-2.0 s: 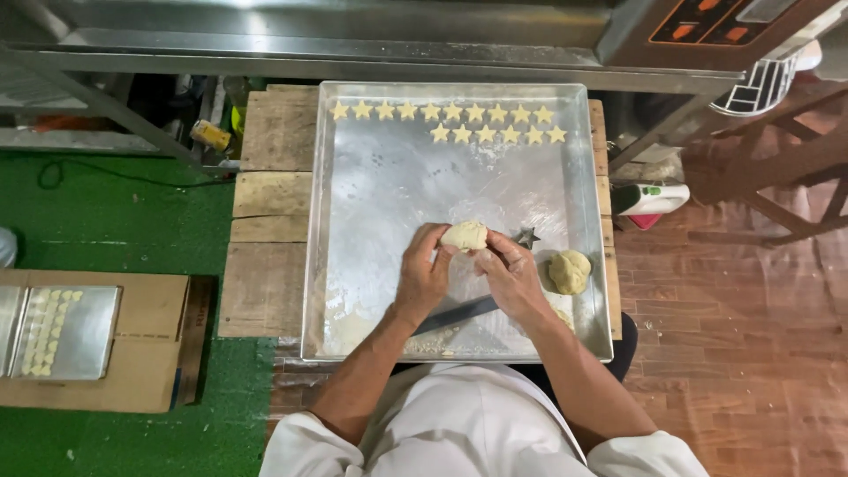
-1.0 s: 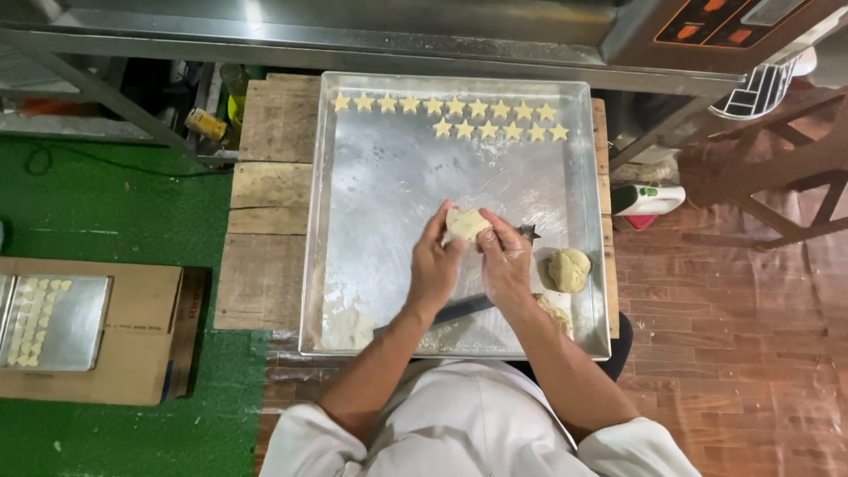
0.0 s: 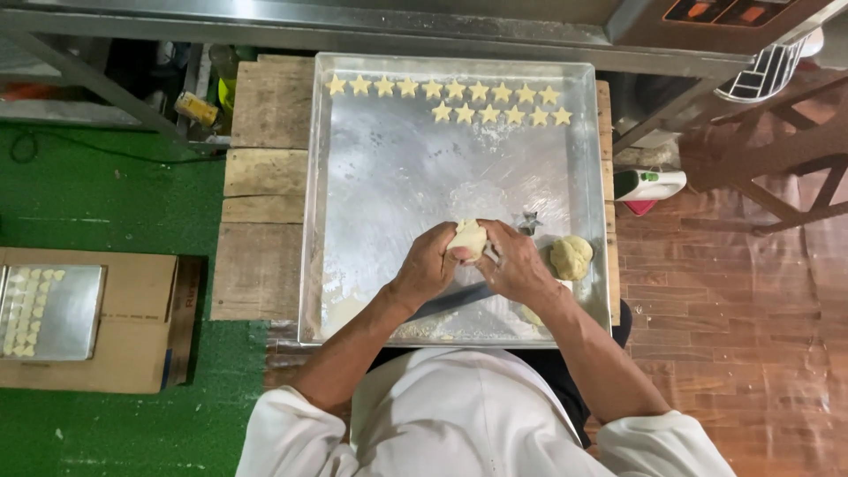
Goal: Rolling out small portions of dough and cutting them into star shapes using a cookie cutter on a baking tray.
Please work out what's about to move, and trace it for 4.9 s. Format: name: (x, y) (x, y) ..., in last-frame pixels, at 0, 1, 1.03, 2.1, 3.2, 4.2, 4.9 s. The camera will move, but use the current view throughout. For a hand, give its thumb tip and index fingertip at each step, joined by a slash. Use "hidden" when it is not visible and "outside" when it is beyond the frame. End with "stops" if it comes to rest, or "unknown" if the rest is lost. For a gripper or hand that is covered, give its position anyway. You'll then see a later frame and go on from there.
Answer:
left hand: (465, 252)/(459, 251) (459, 223)/(466, 217) (457, 223)/(467, 220) (429, 213)/(455, 224) (444, 219)/(452, 209) (460, 237)/(463, 223) (456, 217)/(469, 216)
right hand: (468, 254)/(473, 226) (459, 251)/(486, 209) (458, 253)/(485, 211) (461, 246)/(460, 265) (471, 245)/(469, 213) (474, 237)/(484, 236) (464, 255)/(481, 223)

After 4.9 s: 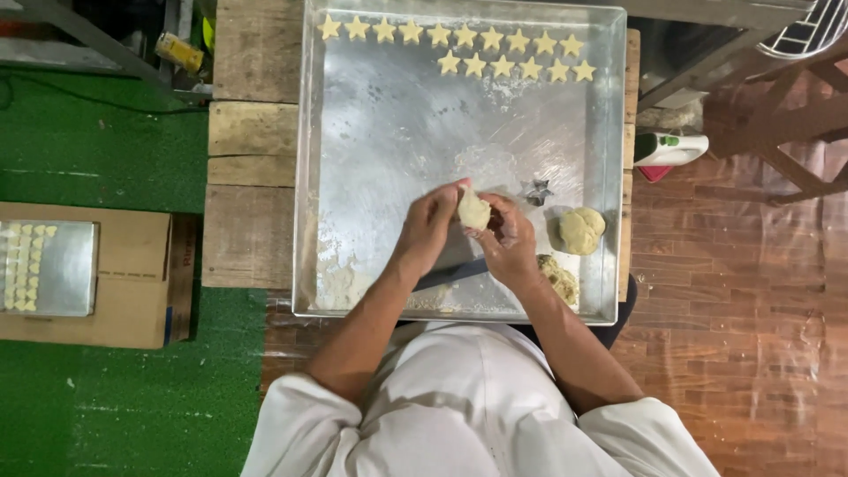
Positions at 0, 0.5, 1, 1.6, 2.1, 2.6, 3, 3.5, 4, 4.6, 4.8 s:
small pale dough piece: (473, 211) (459, 223) (455, 212) (461, 203) (455, 223) (459, 212) (457, 218) (436, 206) (459, 211) (470, 205) (464, 209)
metal star cookie cutter: (537, 192) (537, 192) (537, 192) (537, 192) (537, 192) (537, 192) (537, 192) (539, 195) (556, 186) stops
left hand: (459, 189)/(473, 186) (459, 216)/(463, 204) (444, 195)/(458, 208) (446, 186)/(454, 213) (434, 201)/(448, 224) (446, 215)/(445, 201) (462, 231)/(456, 206) (446, 209)/(434, 190) (442, 209)/(465, 190) (451, 192)/(462, 189) (460, 213)/(459, 199)
right hand: (466, 228)/(486, 193) (466, 229)/(477, 206) (457, 222)/(460, 196) (457, 219)/(469, 191) (443, 246)/(462, 199) (455, 220)/(464, 209) (468, 229)/(477, 214) (534, 208)/(527, 194) (450, 234)/(466, 198) (467, 207)/(471, 197) (472, 199)/(464, 197)

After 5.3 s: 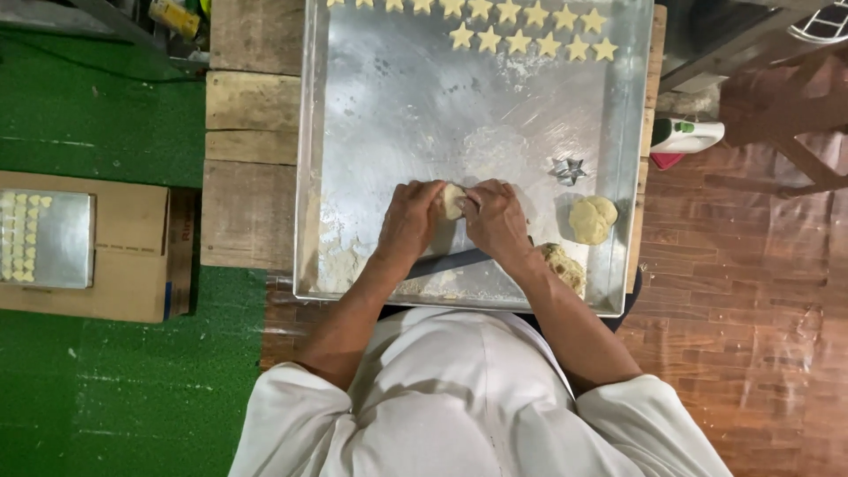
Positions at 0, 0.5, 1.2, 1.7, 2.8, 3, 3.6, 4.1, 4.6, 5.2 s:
dark gray rolling pin: (450, 261) (448, 250) (445, 202) (444, 188) (444, 181) (444, 186) (444, 200) (445, 208) (447, 224) (447, 181)
left hand: (438, 201)/(444, 189) (414, 272)/(419, 247) (421, 204)/(403, 198) (413, 176)/(417, 145) (427, 163)/(420, 128) (429, 174)/(420, 138) (433, 204)/(420, 169) (428, 224)/(422, 189) (430, 255)/(420, 215) (428, 160)/(425, 133)
right hand: (460, 201)/(465, 194) (483, 256)/(482, 240) (473, 194)/(470, 169) (475, 169)/(471, 136) (474, 160)/(479, 122) (472, 169)/(479, 130) (471, 185)/(483, 149) (469, 204)/(476, 172) (472, 227)/(478, 191) (484, 153)/(484, 106)

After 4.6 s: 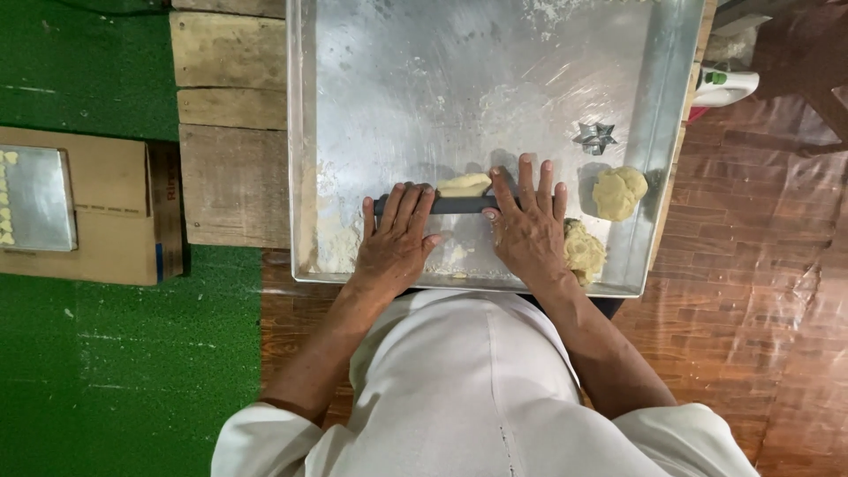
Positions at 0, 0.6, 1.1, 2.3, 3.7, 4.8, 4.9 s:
small pale dough piece: (464, 189) (464, 189) (464, 189) (464, 189) (464, 189) (467, 171) (459, 169)
dark gray rolling pin: (458, 205) (459, 155) (460, 158) (462, 197) (464, 212) (539, 160) (534, 141)
left hand: (439, 237)/(429, 193) (438, 132)/(435, 97) (432, 138)/(428, 98) (437, 214)/(432, 172) (440, 235)/(434, 191) (450, 179)/(441, 156) (440, 184)/(435, 156)
right hand: (486, 209)/(494, 168) (502, 122)/(506, 67) (497, 130)/(507, 75) (499, 208)/(502, 172) (506, 226)/(501, 191) (491, 202)/(502, 178) (489, 188)/(495, 170)

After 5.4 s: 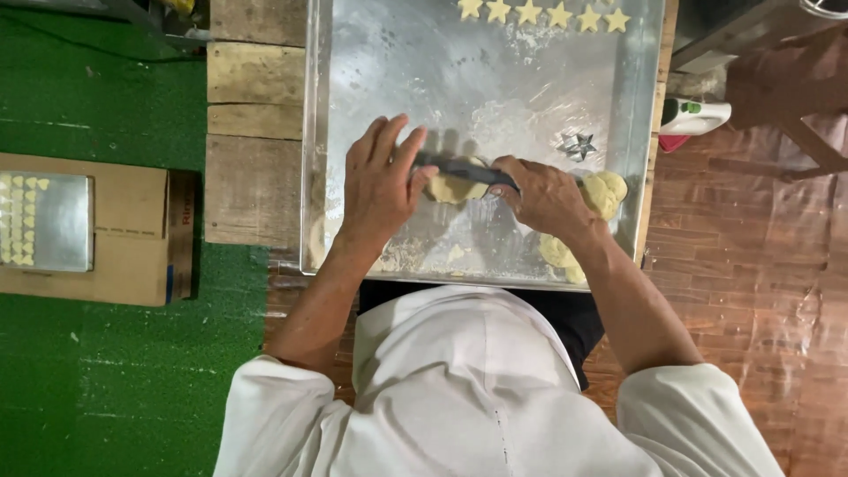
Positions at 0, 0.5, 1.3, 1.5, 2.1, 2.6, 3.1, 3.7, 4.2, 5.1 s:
dark gray rolling pin: (474, 172) (461, 190) (457, 161) (458, 162) (461, 186) (463, 196) (461, 176) (460, 151) (461, 166) (465, 197)
left hand: (434, 166)/(420, 130) (420, 175)/(406, 183) (411, 113)/(403, 75) (411, 122)/(406, 82) (418, 165)/(414, 131) (424, 183)/(420, 154) (416, 138)/(407, 101) (407, 77)/(395, 48) (419, 117)/(402, 82) (427, 187)/(423, 155)
right hand: (495, 187)/(498, 168) (496, 159)/(491, 138) (498, 106)/(493, 51) (497, 107)/(499, 62) (500, 154)/(498, 111) (500, 169)/(497, 129) (505, 127)/(507, 77) (505, 81)/(506, 39) (495, 102)/(504, 64) (501, 168)/(504, 135)

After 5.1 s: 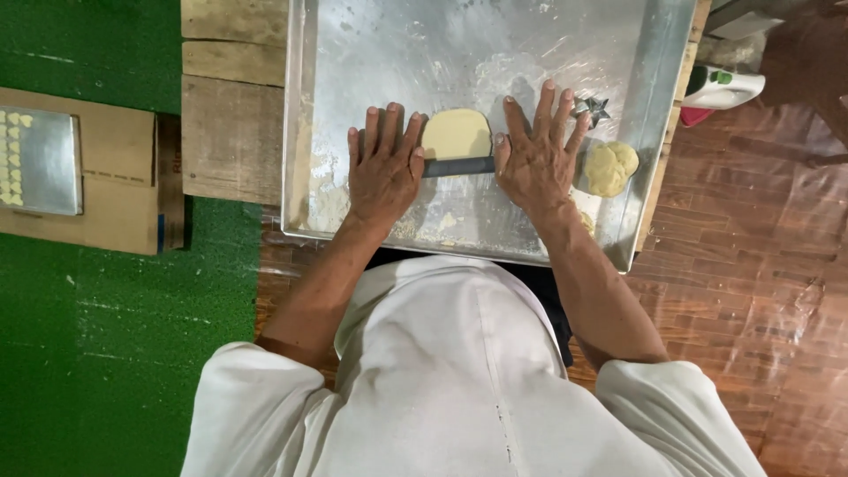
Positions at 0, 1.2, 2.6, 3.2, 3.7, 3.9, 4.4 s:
dark gray rolling pin: (460, 166) (454, 107) (453, 158) (452, 118) (455, 132) (455, 143) (455, 166)
left hand: (420, 152)/(417, 115) (416, 53)/(407, 15) (419, 165)/(411, 127) (411, 69)/(402, 31) (416, 110)/(413, 72) (418, 130)/(415, 96) (425, 180)/(418, 140)
right hand: (501, 136)/(508, 99) (486, 48)/outside (490, 149)/(490, 114) (490, 73)/(497, 23) (491, 97)/(493, 60) (492, 112)/(497, 80) (494, 160)/(497, 126)

